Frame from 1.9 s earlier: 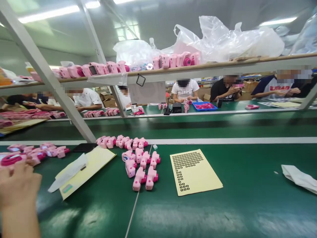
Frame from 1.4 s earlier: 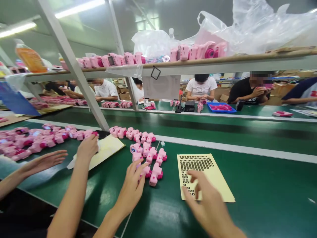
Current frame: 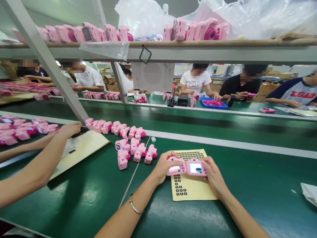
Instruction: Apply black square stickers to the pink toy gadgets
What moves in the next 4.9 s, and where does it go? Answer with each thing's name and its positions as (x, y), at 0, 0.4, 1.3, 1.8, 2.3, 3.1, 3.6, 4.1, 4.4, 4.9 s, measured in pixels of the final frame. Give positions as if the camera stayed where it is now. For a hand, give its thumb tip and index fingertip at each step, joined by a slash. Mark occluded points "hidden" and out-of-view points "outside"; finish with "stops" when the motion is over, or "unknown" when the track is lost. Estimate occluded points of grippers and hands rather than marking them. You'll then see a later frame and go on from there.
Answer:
pink toy camera: (176, 167) (174, 172) (175, 171) (174, 171) (174, 171) (175, 170) (174, 168) (175, 172) (176, 171) (182, 179)
left hand: (185, 165)/(179, 161) (181, 168)/(178, 163) (183, 167)/(177, 163) (182, 167)/(177, 163) (182, 166)/(177, 163) (182, 165)/(176, 161) (173, 152)/(175, 160) (169, 149)/(177, 163) (171, 150)/(178, 163) (177, 154)/(185, 171)
right hand: (201, 160)/(201, 164) (201, 160)/(201, 163) (203, 163)/(202, 166) (203, 163)/(202, 166) (203, 163)/(202, 166) (205, 162)/(203, 164) (201, 172)/(200, 168) (189, 191)/(189, 195) (189, 190)/(189, 193) (192, 177)/(191, 181)

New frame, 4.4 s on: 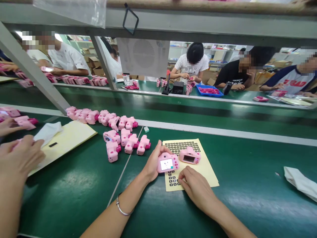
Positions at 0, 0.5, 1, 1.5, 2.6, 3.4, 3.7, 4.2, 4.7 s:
pink toy camera: (168, 163) (174, 172) (175, 176) (176, 176) (185, 177) (265, 157) (265, 157) (265, 157) hidden
pink toy camera: (190, 156) (190, 156) (190, 156) (190, 156) (190, 156) (191, 157) (178, 154) (179, 158) (177, 158)
left hand: (163, 141)/(170, 154) (170, 145)/(178, 162) (174, 149)/(180, 168) (177, 154)/(183, 169) (189, 170)/(186, 166) (193, 165)/(195, 149) (183, 161)/(181, 143) (184, 167)/(183, 149) (185, 168)/(184, 149)
right hand: (181, 180)/(180, 182) (184, 168)/(183, 172) (182, 168)/(179, 170) (182, 170)/(181, 173) (191, 176)/(189, 171) (237, 162)/(239, 159) (183, 183)/(182, 186) (182, 184)/(182, 185) (186, 155)/(184, 158)

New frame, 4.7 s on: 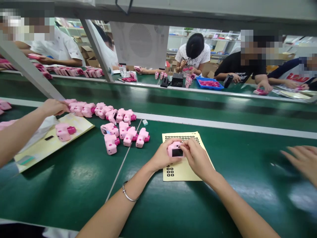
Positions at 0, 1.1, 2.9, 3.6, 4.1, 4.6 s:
pink toy camera: (176, 150) (176, 151) (270, 155) hidden hidden hidden
pink toy camera: (130, 136) (130, 136) hidden (136, 167) (168, 151) (163, 154)
pink toy camera: (142, 138) (142, 138) (142, 138) (159, 146) (193, 150) (190, 152)
left hand: (184, 159)/(183, 141) (183, 159)/(185, 142) (140, 151)/(143, 139) (145, 167)/(141, 164) (178, 152)/(173, 147) (172, 154)/(167, 148)
right hand: (184, 147)/(183, 150) (182, 146)/(182, 150) (222, 151)/(223, 142) (165, 143)/(166, 144) (199, 143)/(201, 146) (195, 146)/(198, 149)

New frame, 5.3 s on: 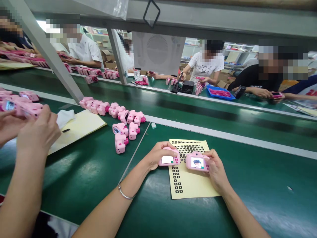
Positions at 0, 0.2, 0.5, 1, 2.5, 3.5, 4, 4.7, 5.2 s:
pink toy camera: (169, 157) (169, 158) (169, 158) (166, 152) (180, 160) (181, 163) (185, 165) (276, 163) (278, 162)
pink toy camera: (198, 162) (198, 162) (197, 162) (196, 180) (196, 188) (196, 188) (196, 188) (198, 190) (185, 159)
left hand: (179, 155)/(175, 151) (178, 155)/(175, 151) (179, 155)/(175, 151) (172, 145)/(168, 143) (178, 144)/(185, 151) (180, 150)/(186, 153) (184, 156)/(185, 154) (201, 218)/(209, 183) (188, 159)/(185, 149)
right hand: (203, 156)/(205, 157) (203, 157)/(205, 158) (203, 157)/(205, 158) (203, 179)/(202, 175) (184, 153)/(184, 156) (180, 153)/(189, 154) (190, 164)/(188, 158) (277, 169)/(286, 174) (216, 157)/(214, 156)

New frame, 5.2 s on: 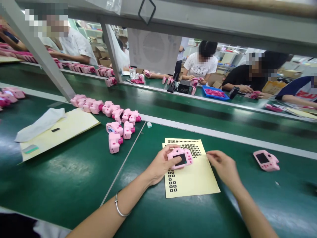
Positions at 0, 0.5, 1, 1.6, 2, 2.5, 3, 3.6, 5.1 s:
pink toy camera: (180, 158) (181, 158) (181, 158) (181, 162) (181, 162) (184, 162) (180, 170) (192, 154) (244, 155)
pink toy camera: (115, 143) (115, 143) (115, 143) (115, 143) (115, 143) (115, 143) (115, 143) (115, 143) (124, 155)
left hand: (183, 159)/(180, 148) (181, 153)/(182, 147) (179, 150)/(183, 146) (179, 151)/(185, 148) (180, 153)/(186, 148) (186, 159)/(188, 151) (182, 164)/(187, 159) (155, 142)/(158, 138) (123, 164)/(122, 145)
right hand: (210, 156)/(209, 155) (199, 157)/(197, 159) (200, 153)/(200, 157) (186, 154)/(185, 156) (186, 155)/(185, 156) (187, 160)/(188, 156) (186, 172)/(187, 167) (201, 170)/(195, 167) (242, 156)/(254, 154)

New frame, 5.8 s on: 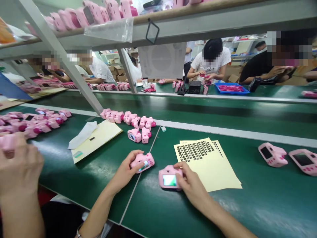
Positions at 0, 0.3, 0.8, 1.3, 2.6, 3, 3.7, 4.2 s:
pink toy camera: (143, 163) (159, 153) (177, 151) (176, 153) (176, 155) (176, 154) (174, 152) (179, 152)
pink toy camera: (171, 178) (201, 163) (215, 158) (217, 161) (221, 162) (220, 160) (205, 171) (205, 171)
left hand: (145, 161)/(144, 153) (161, 149)/(159, 142) (185, 149)/(180, 144) (185, 152)/(180, 147) (183, 153)/(179, 147) (183, 152)/(179, 146) (180, 146)/(177, 143) (173, 139)/(181, 143)
right hand: (176, 174)/(173, 170) (209, 158)/(204, 158) (222, 151)/(218, 152) (224, 155)/(221, 155) (229, 156)/(225, 156) (228, 155)/(224, 155) (215, 172)/(211, 168) (203, 154)/(203, 157)

